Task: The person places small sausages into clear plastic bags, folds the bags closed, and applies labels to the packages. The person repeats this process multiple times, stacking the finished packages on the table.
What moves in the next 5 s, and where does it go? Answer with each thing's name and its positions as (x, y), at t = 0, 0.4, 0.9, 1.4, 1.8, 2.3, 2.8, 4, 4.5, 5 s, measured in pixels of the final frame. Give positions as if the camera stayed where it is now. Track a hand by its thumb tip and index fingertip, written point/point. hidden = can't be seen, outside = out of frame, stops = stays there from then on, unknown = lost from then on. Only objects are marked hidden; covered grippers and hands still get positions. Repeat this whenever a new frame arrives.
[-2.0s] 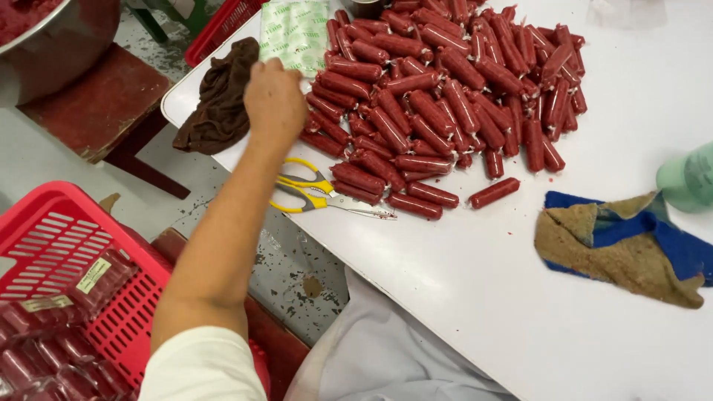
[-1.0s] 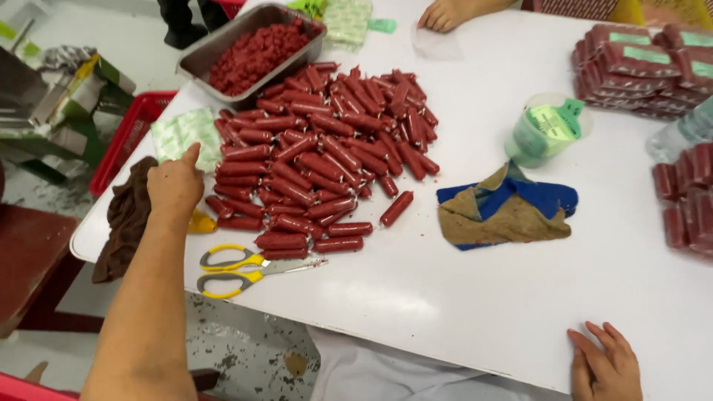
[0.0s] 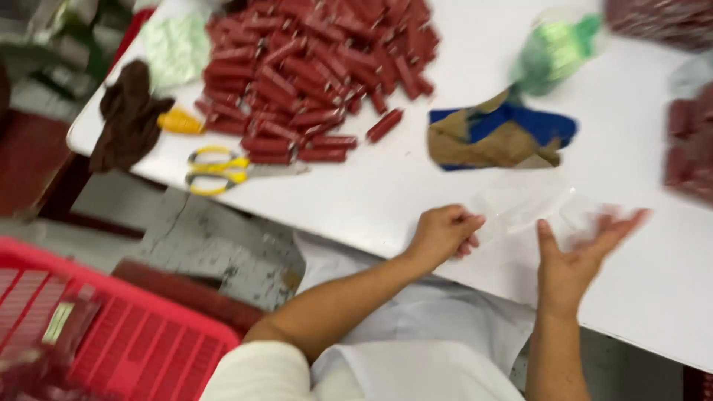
clear plastic bag: (529, 212) (503, 201) (503, 196) (509, 194) (516, 198) (515, 195) (514, 197) (515, 197) (516, 191) (530, 224)
small red sausage: (323, 155) (323, 155) (336, 152) (405, 184) (407, 186) (414, 202) (414, 213) (423, 207) (452, 251) (451, 266)
small red sausage: (384, 125) (384, 125) (384, 125) (384, 125) (391, 115) (415, 185) (413, 195) (424, 193) (442, 230) (448, 249)
small red sausage: (332, 141) (332, 141) (332, 141) (332, 141) (332, 141) (332, 141) (360, 134) (425, 183) (436, 212) hidden
left hand: (482, 218)/(477, 230) (371, 166)/(378, 152) (339, 161)/(354, 130) (392, 189)/(397, 179) (387, 126)/(397, 99) (416, 211)/(431, 179) (360, 140)/(385, 111) (420, 203)/(432, 195) (426, 228)/(445, 205) (448, 265)/(460, 235)
right hand: (540, 219)/(632, 211) (470, 241)/(483, 208) (462, 236)/(471, 227) (478, 226)/(481, 227) (479, 242)/(468, 227) (493, 246)/(471, 225) (491, 248)/(471, 225) (486, 240)/(466, 224) (476, 252)/(477, 204) (482, 277)/(470, 220)

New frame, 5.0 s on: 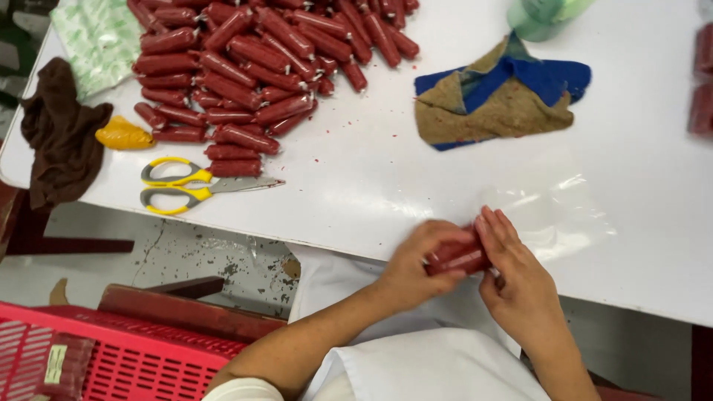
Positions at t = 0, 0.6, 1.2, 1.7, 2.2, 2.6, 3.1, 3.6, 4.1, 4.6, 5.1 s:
clear plastic bag: (548, 217) (522, 226) (505, 204) (480, 192) (462, 196) (463, 196) (466, 196) (478, 193) (496, 184) (492, 209) (473, 222)
small red sausage: (459, 263) (447, 255) (502, 205) (490, 215) (497, 212) (497, 213) (497, 211) (496, 210) hidden hidden hidden
small red sausage: (455, 251) (476, 225) (495, 203) (494, 200) (478, 203) (478, 203) (477, 204) (481, 200) hidden hidden hidden
small red sausage: hidden hidden (551, 196) (530, 178) (474, 173) (482, 172) (503, 169) (512, 163) (530, 159) (499, 196) (473, 216)
small red sausage: hidden hidden hidden (489, 190) (477, 182) (478, 184) (481, 184) (496, 175) hidden hidden hidden
small red sausage: (235, 168) (235, 168) (235, 168) (235, 168) (235, 168) (309, 189) (402, 215) (452, 199) hidden hidden hidden
left hand: (457, 274)/(467, 239) (487, 281)/(488, 219) (466, 255)/(488, 194) (465, 221)/(480, 199) (300, 187)/(322, 161) (240, 175)/(244, 157) (404, 222)/(398, 211) (437, 211)/(437, 203) (480, 230)/(446, 231) (444, 235)/(437, 234) (437, 269)/(430, 273)
right hand: (496, 279)/(477, 218) (475, 270)/(481, 224) (454, 267)/(437, 251) (527, 196)/(525, 175) (510, 195)/(511, 177) (506, 201)/(507, 181) (506, 205)/(539, 167) (566, 178)/(573, 138) (565, 185)/(545, 141) (510, 238)/(488, 207) (485, 238)/(474, 213)

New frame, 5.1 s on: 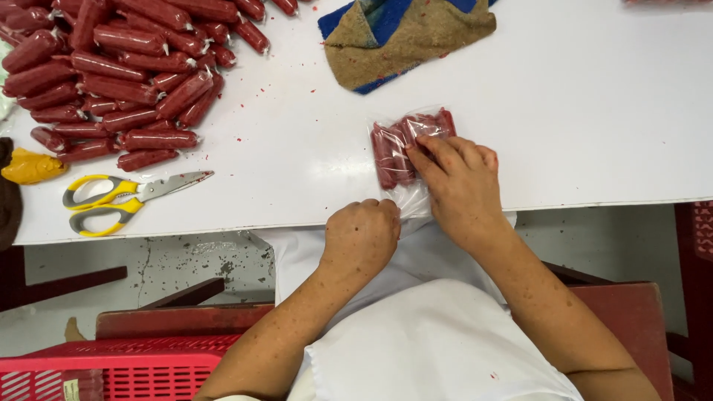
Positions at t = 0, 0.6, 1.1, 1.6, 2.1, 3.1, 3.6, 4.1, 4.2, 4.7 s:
clear plastic bag: (410, 162) (409, 158) (411, 152) (419, 147) (394, 167) (415, 158) (405, 155) stops
small red sausage: hidden (443, 143) (447, 146) (455, 150) (425, 198) (430, 192) stops
small red sausage: hidden (426, 141) (432, 142) (440, 142) (421, 182) (428, 176) stops
small red sausage: (383, 156) (376, 130) (383, 114) (397, 108) (414, 129) (435, 123) stops
small red sausage: hidden (393, 134) (400, 123) (413, 120) (416, 148) (430, 141) stops
small red sausage: hidden (410, 138) (417, 134) (426, 131) (419, 165) (429, 158) stops
left hand: (387, 219)/(382, 224) (381, 186)/(391, 160) (427, 173)/(401, 143) (413, 161)/(403, 146) (347, 151)/(325, 118) (398, 111)/(365, 79) (327, 143)/(295, 79) (363, 73)/(363, 44) (344, 75)/(343, 47) (328, 75)/(333, 47)
right hand: (425, 175)/(406, 152) (437, 206)/(427, 187) (419, 206)/(411, 201) (411, 193)/(408, 176) (407, 199)/(409, 139) (403, 212)/(414, 125) (400, 208)/(415, 123) outside outside outside

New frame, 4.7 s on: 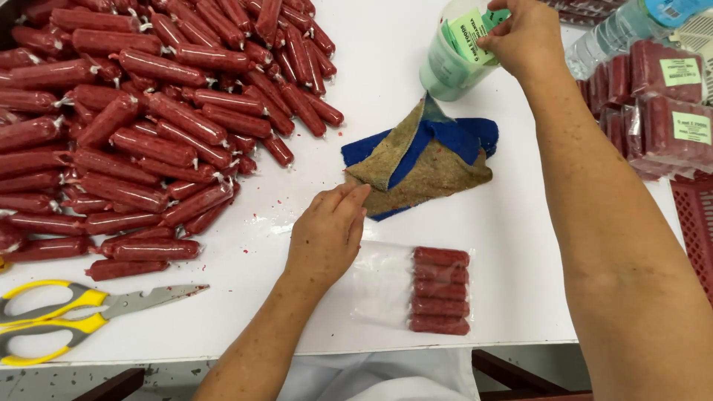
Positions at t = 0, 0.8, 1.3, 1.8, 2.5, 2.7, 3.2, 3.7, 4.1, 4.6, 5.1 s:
clear plastic bag: (412, 287) (415, 292) (417, 285) (419, 286) (427, 290) (422, 292) (428, 303) (428, 303) (430, 302) (485, 374) (468, 336)
light green paper label: (470, 37) (347, 251) (411, 289) (412, 291) (458, 291) (456, 294) (458, 300) (458, 300) (456, 300) hidden hidden
small red sausage: (439, 324) (439, 331) (439, 322) (442, 328) (461, 331) (462, 336) (475, 354) (475, 354) (467, 347) hidden hidden
small red sausage: (440, 307) (445, 315) (440, 306) (445, 313) hidden hidden hidden (456, 318) hidden hidden hidden
small red sausage: (441, 257) (442, 263) (436, 254) (438, 256) (448, 256) (444, 260) (453, 267) (453, 267) hidden hidden hidden
small red sausage: (440, 291) (445, 297) (441, 288) (445, 292) hidden hidden hidden (456, 301) hidden hidden hidden
left hand: (358, 211)/(366, 188) (344, 256)/(337, 256) (399, 292)/(395, 290) (402, 292)/(399, 290) (395, 288)/(395, 281) (363, 296)/(364, 284) (370, 309)/(372, 271) (352, 296)/(347, 266) (390, 327)/(369, 311) outside/(404, 321) (478, 386)/(481, 361)
right hand: (484, 42)/(489, 13) (434, 341)/(466, 241) (443, 352)/(463, 255) (445, 354)/(461, 256) (481, 314)/(477, 240) (464, 248)/(448, 234) (376, 374)/(365, 343) (448, 205)/(455, 164) (414, 250)/(411, 237) (515, 328)/(505, 330) (493, 314)/(507, 282)

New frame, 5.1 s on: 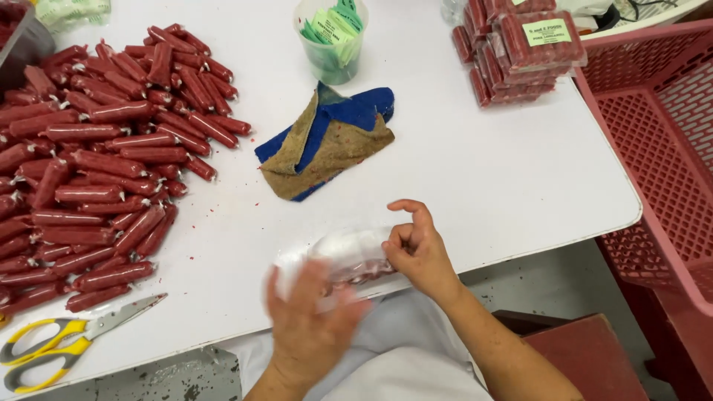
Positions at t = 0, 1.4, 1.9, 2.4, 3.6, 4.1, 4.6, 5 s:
clear plastic bag: hidden hidden hidden hidden (404, 325) (416, 332) (429, 342) (412, 331)
blue and tan cloth: (324, 139) (324, 139) (324, 139) (324, 139) (245, 209) outside (357, 222) outside
left hand: (366, 300)/(348, 273) (299, 278)/(301, 257) outside outside (263, 205)/(245, 182) outside/(95, 382) (376, 244)/(380, 211) outside

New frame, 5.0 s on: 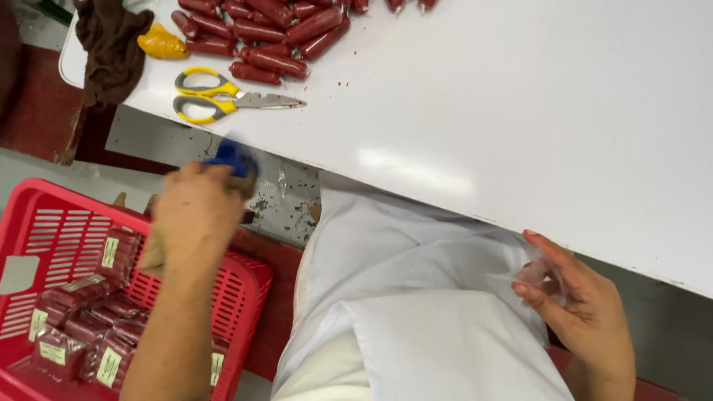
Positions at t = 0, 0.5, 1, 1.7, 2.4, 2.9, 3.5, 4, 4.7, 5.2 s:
clear plastic bag: (529, 278) (535, 278) (567, 176) (581, 146) (584, 140) (579, 143) (634, 121) (610, 133) (626, 142) (635, 139)
blue and tan cloth: (206, 200) (492, 67) (342, 103) (331, 109) stops
small red sausage: outside outside outside outside (496, 68) (476, 85) (464, 51) (472, 139) (472, 139) (483, 140)
small red sausage: outside outside outside outside (504, 90) (484, 104) (467, 67) (476, 159) (476, 159) (483, 157)
small red sausage: hidden hidden hidden hidden hidden hidden hidden hidden (480, 85) (496, 116)
left hand: (237, 188)/(237, 165) (525, 95)/(536, 55) (384, 124)/(387, 83) (555, 169)/(524, 186) (506, 106)/(510, 68) (468, 61)/(475, 47) (468, 83)/(487, 22) (471, 90)/(467, 61) (458, 87)/(485, 59) (490, 169)/(493, 149)
right hand: (521, 292)/(529, 241) (528, 289)/(539, 235) (580, 201)/(611, 135) (590, 156)/(695, 118) (508, 184)/(526, 168) (530, 172)/(535, 171) (637, 174)/(606, 149) (564, 190)/(563, 178) (591, 198)/(572, 183) (598, 197)/(577, 180)

